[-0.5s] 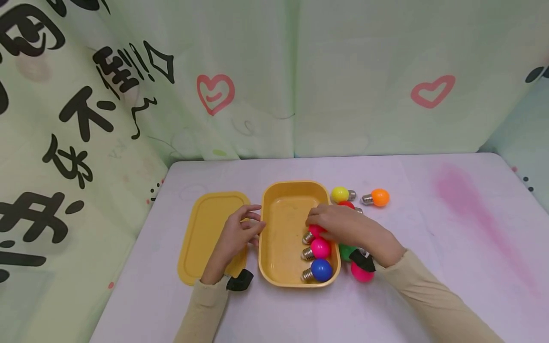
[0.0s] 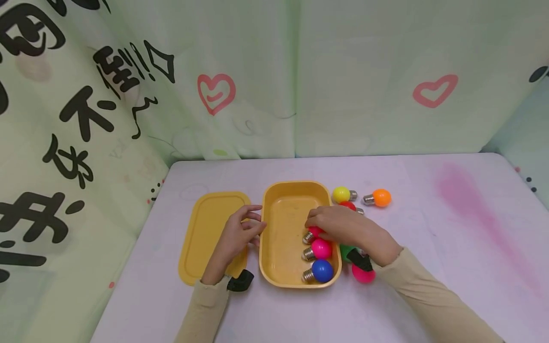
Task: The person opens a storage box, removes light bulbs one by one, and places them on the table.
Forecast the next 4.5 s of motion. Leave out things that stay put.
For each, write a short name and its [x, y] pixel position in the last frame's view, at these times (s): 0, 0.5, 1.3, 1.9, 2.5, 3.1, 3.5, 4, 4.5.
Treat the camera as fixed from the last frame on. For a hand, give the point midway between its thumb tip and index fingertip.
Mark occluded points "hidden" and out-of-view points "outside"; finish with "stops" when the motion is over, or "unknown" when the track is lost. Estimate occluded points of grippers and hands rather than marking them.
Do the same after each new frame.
pink light bulb: [315, 232] [316, 228] [338, 219] [362, 217] [381, 216] [385, 217] [385, 218] [385, 219] hidden
right hand: [319, 232] [323, 232] [344, 225] [365, 221] [381, 221] [385, 223] [385, 221] [379, 218] [367, 217]

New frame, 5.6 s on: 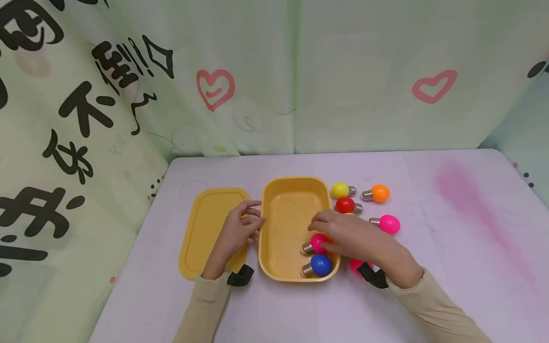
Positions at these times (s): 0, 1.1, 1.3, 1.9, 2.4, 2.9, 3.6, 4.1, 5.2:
pink light bulb: [318, 245] [316, 239] [317, 234] [336, 220] [358, 212] [375, 208] [385, 205] stops
right hand: [322, 239] [319, 245] [321, 240] [338, 228] [361, 219] [374, 216] [385, 213] stops

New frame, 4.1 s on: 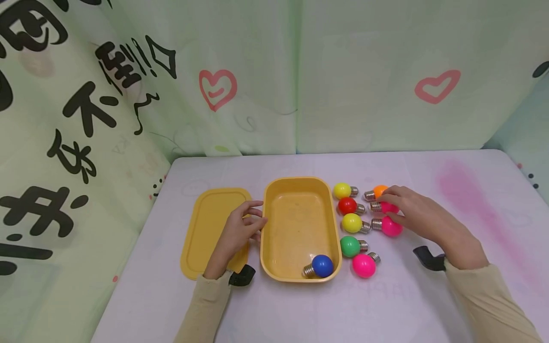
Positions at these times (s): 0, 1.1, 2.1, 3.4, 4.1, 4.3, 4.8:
blue light bulb: [320, 267] [320, 267] [320, 267] [319, 266] [318, 256] [324, 249] [358, 238]
right hand: [388, 213] [386, 213] [341, 227] [320, 264] [319, 260] [327, 254] [360, 245]

